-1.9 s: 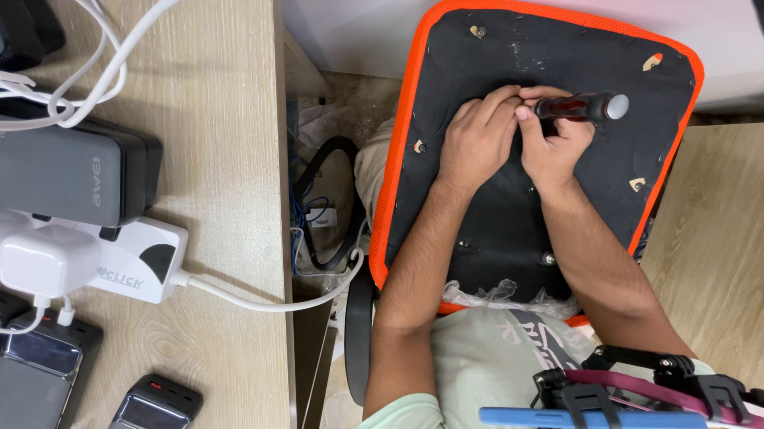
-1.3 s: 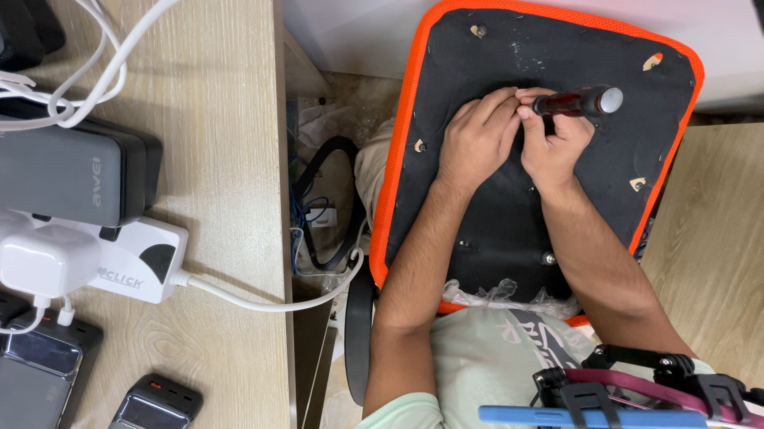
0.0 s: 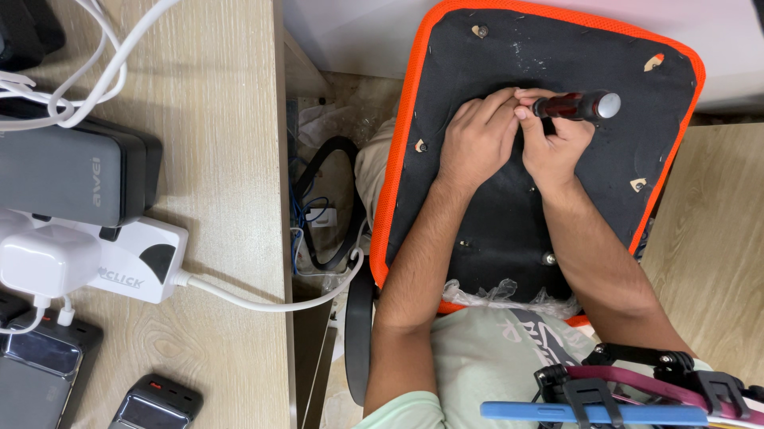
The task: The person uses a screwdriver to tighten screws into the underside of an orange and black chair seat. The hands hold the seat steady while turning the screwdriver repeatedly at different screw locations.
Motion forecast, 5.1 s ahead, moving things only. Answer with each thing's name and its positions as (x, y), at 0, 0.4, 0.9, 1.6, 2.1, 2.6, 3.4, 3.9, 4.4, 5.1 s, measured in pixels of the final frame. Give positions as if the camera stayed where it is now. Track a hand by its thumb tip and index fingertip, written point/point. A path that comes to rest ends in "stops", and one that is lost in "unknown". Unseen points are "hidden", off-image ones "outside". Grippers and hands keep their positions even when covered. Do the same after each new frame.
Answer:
screwdriver with dark red and black handle: (566, 106) (565, 110) (564, 111) (565, 112) (571, 124) (573, 114) (567, 108) (579, 110) stops
right hand: (518, 104)/(522, 100) (516, 104)/(520, 102) (514, 105)/(518, 100) (511, 105)/(517, 101) (512, 114)/(531, 105) (515, 108)/(525, 103) (518, 104)/(514, 92) (523, 103)/(518, 87) stops

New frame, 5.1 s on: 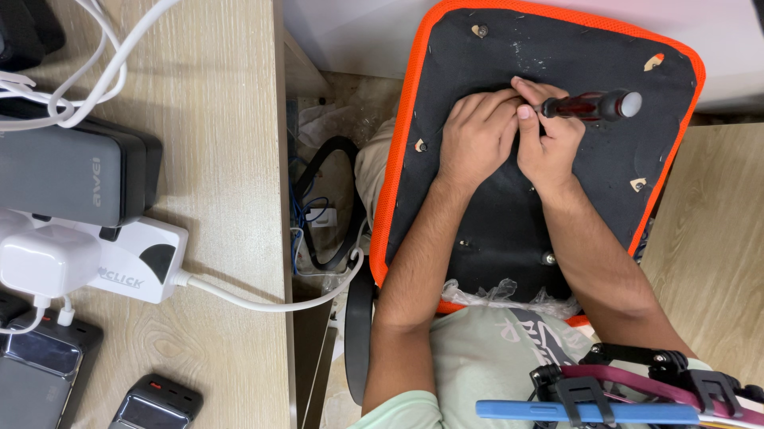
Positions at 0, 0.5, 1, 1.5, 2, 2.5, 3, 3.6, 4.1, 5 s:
right hand: (518, 102)/(515, 84) (514, 104)/(515, 88) (518, 101)/(515, 88) (516, 103)/(513, 89) (517, 102)/(511, 93) (515, 104)/(513, 90) (514, 104)/(515, 97) (512, 107)/(510, 94) (517, 105)/(518, 102) (517, 107)/(516, 95)

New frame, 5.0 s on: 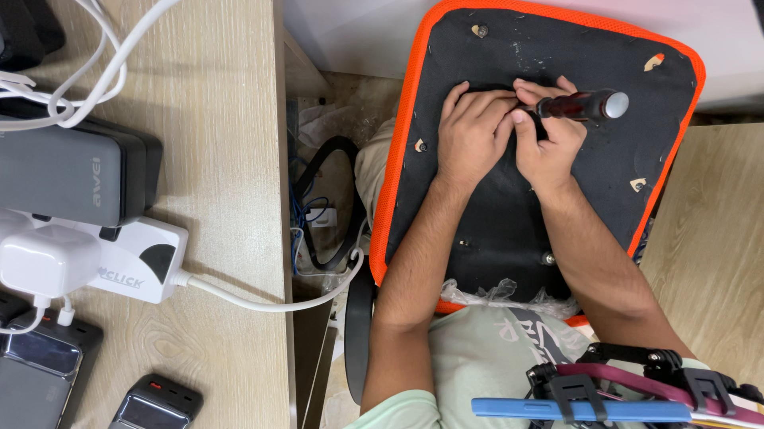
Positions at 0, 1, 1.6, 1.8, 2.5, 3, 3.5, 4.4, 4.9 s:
screwdriver with dark red and black handle: (571, 107) (561, 100) (560, 69) (573, 74) (587, 106) (590, 109) (592, 114) (565, 112) (575, 110)
right hand: (516, 108)/(515, 96) (508, 109)/(516, 101) (514, 102)/(517, 101) (513, 104)/(520, 103) (514, 104)/(520, 92) (521, 103)/(530, 91) (524, 106)/(534, 91) (513, 111)/(527, 108) (516, 107)/(522, 99)

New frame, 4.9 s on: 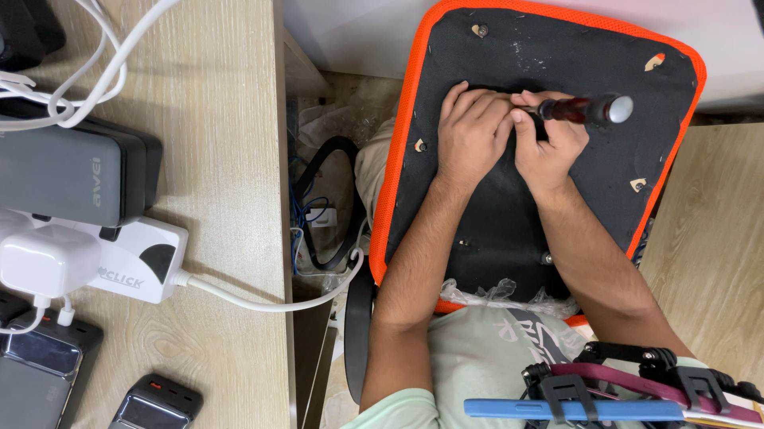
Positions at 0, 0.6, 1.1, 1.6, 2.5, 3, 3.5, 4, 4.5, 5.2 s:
screwdriver with dark red and black handle: (574, 110) (576, 113) (569, 118) (572, 122) (573, 120) (511, 120) (519, 129) (554, 119) (553, 118) (565, 121)

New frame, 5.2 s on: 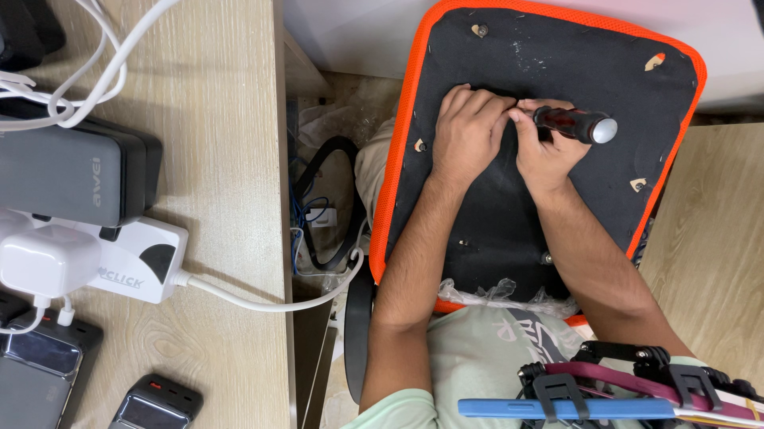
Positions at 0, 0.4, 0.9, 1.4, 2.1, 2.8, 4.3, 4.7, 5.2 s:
screwdriver with dark red and black handle: (565, 122) (569, 122) (562, 111) (575, 114) (569, 110) (559, 107) (562, 121) (573, 119) (567, 114)

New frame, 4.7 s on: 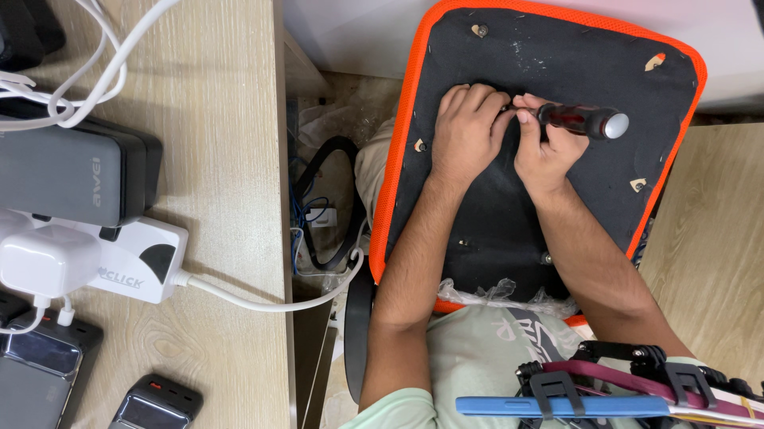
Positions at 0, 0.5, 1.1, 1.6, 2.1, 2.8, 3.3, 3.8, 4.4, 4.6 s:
screwdriver with dark red and black handle: (572, 119) (566, 114) (572, 118) (547, 119) (563, 121) (571, 119) (577, 114) (578, 115) (565, 124) (572, 118)
right hand: (524, 105)/(523, 100) (519, 107)/(525, 106) (522, 107)/(525, 94) (516, 108)/(526, 103) (521, 106)/(532, 93) (522, 105)/(530, 89) (525, 103)/(536, 83) (533, 107)/(538, 83) (522, 107)/(529, 87) (524, 105)/(530, 84)

